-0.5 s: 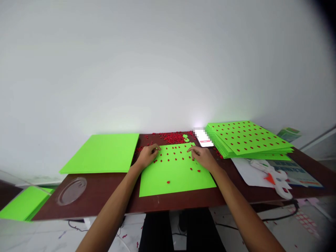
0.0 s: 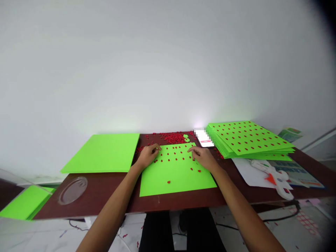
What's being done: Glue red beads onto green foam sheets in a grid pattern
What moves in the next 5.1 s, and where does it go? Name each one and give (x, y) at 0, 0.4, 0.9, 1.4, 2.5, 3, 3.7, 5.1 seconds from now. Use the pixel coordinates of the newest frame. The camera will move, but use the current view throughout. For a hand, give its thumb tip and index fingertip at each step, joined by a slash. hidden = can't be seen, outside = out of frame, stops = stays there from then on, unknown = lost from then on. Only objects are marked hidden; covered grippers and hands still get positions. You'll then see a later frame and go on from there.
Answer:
right hand: (192, 152)/(188, 152) (192, 152)/(188, 153) (192, 153)/(188, 153) (192, 153)/(188, 153) (192, 154)/(188, 153) (192, 153)/(187, 153) (192, 153)/(188, 153) (263, 176)/(281, 176)

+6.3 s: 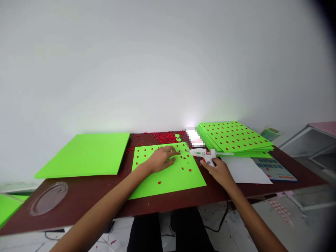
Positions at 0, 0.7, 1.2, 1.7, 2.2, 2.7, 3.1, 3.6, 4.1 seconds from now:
white hot glue gun: (206, 155) (207, 156) (196, 160) (158, 166) (155, 168) (156, 168) stops
left hand: (174, 159)/(180, 154) (181, 153)/(181, 153) (143, 149)/(145, 150) (144, 154)/(144, 152) stops
right hand: (202, 161)/(205, 163) (203, 162)/(204, 164) (191, 169)/(197, 175) (157, 176)/(163, 179) (155, 176)/(158, 178) (156, 175)/(157, 176) (157, 175)/(158, 177) (156, 175)/(159, 177) (157, 176)/(161, 178)

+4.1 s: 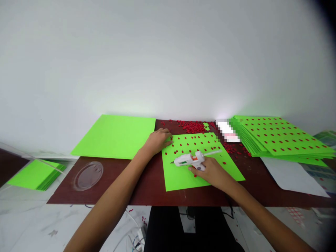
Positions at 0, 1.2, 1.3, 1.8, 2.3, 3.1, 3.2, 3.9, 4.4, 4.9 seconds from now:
white hot glue gun: (193, 160) (200, 159) (200, 159) (199, 158) (200, 157) (209, 158) (209, 158) (208, 158) (210, 159) (212, 160)
right hand: (191, 167)/(193, 169) (198, 165)/(198, 167) (198, 165)/(200, 168) (199, 164)/(198, 165) (198, 164)/(201, 168) (206, 165)/(208, 167) (206, 164)/(208, 168) (207, 164)/(208, 168) (208, 165)/(210, 169) (209, 166)/(212, 169)

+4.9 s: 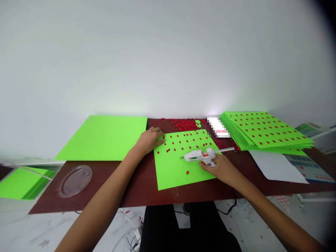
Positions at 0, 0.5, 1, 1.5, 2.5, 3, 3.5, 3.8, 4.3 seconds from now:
white hot glue gun: (203, 157) (208, 155) (208, 154) (208, 154) (223, 154) (258, 161) (258, 163) stops
right hand: (200, 162)/(204, 166) (205, 162)/(212, 168) (206, 161)/(209, 165) (206, 160)/(209, 165) (219, 161)/(225, 171) (255, 166)/(263, 177) unknown

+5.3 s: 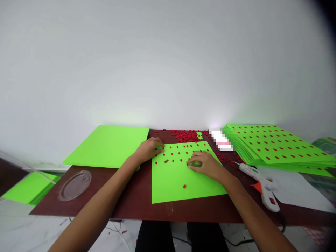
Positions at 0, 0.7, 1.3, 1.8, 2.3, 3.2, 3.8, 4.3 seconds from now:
right hand: (189, 165)/(187, 166) (190, 166)/(188, 167) (189, 167)/(187, 166) (187, 165)/(186, 166) (183, 168)/(183, 169) (185, 167)/(183, 170) (174, 156)/(170, 156) (172, 159)/(170, 160)

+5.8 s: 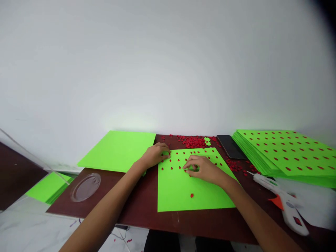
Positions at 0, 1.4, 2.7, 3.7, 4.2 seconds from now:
small red bead: (184, 169) (182, 176) stops
right hand: (187, 170)/(184, 170) (185, 175)/(182, 177) (188, 148)/(186, 150) (184, 165)/(182, 165) (185, 166)/(182, 165)

